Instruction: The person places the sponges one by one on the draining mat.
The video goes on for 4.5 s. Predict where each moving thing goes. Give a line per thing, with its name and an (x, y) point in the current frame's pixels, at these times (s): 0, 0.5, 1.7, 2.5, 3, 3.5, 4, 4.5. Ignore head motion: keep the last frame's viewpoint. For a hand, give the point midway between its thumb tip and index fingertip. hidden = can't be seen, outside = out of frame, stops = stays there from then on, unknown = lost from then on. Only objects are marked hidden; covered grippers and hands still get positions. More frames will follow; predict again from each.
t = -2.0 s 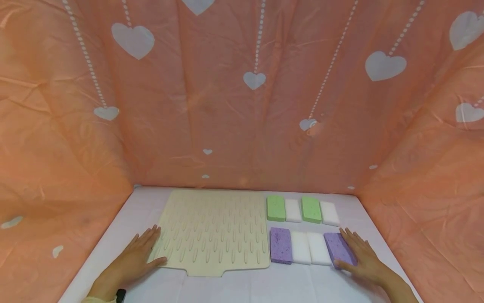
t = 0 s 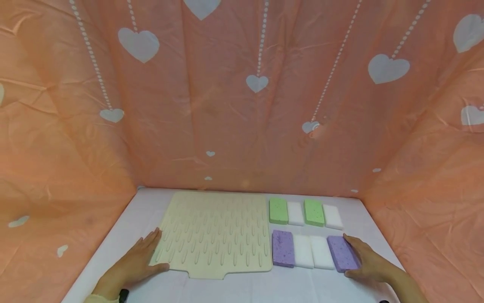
purple sponge: (343, 253) (340, 244) (301, 226) (273, 219) (257, 215) (239, 210) (224, 209) (213, 203)
right hand: (342, 255) (340, 244) (300, 228) (272, 221) (256, 216) (238, 212) (224, 210) (213, 206)

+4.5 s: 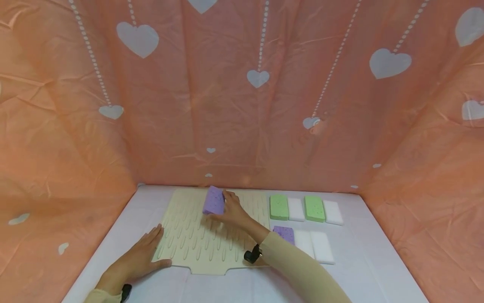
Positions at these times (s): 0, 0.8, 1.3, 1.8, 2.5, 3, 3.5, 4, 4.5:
purple sponge: (214, 200) (202, 199) (197, 198) (196, 198) (194, 201) stops
right hand: (214, 203) (200, 201) (194, 200) (193, 200) (191, 202) (194, 202) (203, 200) (216, 202) (234, 207)

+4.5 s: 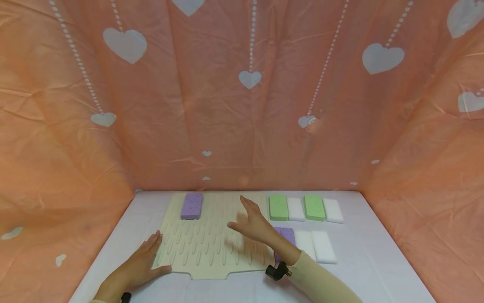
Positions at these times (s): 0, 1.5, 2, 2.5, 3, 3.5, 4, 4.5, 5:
white sponge: (324, 247) (324, 247) (324, 247) (324, 247) (324, 247) (323, 247) (322, 241) (309, 235) (295, 231)
right hand: (231, 210) (294, 234) (311, 239) (319, 243) (319, 246) (321, 246) (319, 240) (307, 235) (293, 231)

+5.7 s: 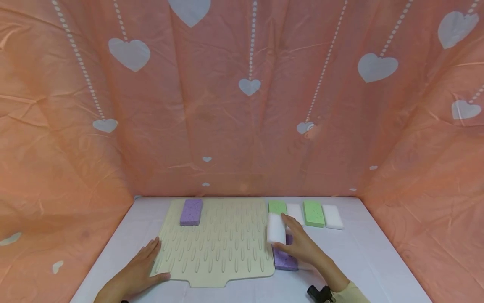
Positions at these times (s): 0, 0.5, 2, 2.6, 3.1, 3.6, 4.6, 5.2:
white sponge: (276, 228) (261, 225) (229, 212) (220, 213) (213, 211) stops
right hand: (275, 229) (261, 225) (227, 213) (216, 214) (209, 213) (208, 212) (208, 210) (220, 204)

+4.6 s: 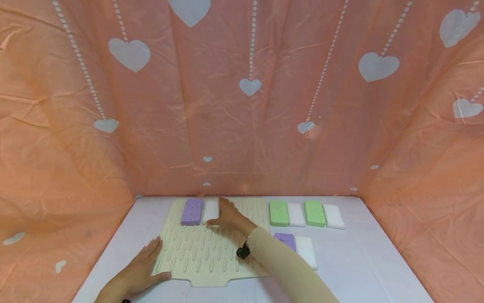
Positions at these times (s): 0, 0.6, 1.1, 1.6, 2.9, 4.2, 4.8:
right hand: (209, 210) (220, 204) (234, 205) (250, 212) (290, 240) (303, 252) (305, 253)

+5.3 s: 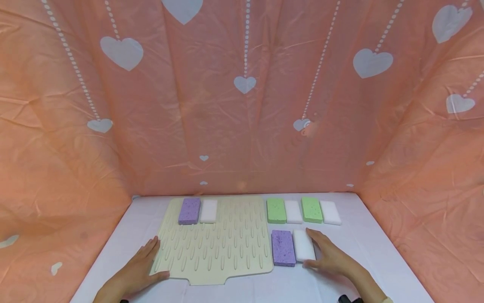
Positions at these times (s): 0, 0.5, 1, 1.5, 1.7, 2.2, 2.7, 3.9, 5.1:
white sponge: (304, 245) (303, 239) (296, 235) (286, 230) (283, 228) (273, 225) (260, 222) hidden (227, 211)
right hand: (303, 246) (302, 240) (295, 236) (286, 231) (283, 229) (273, 225) (260, 222) unknown

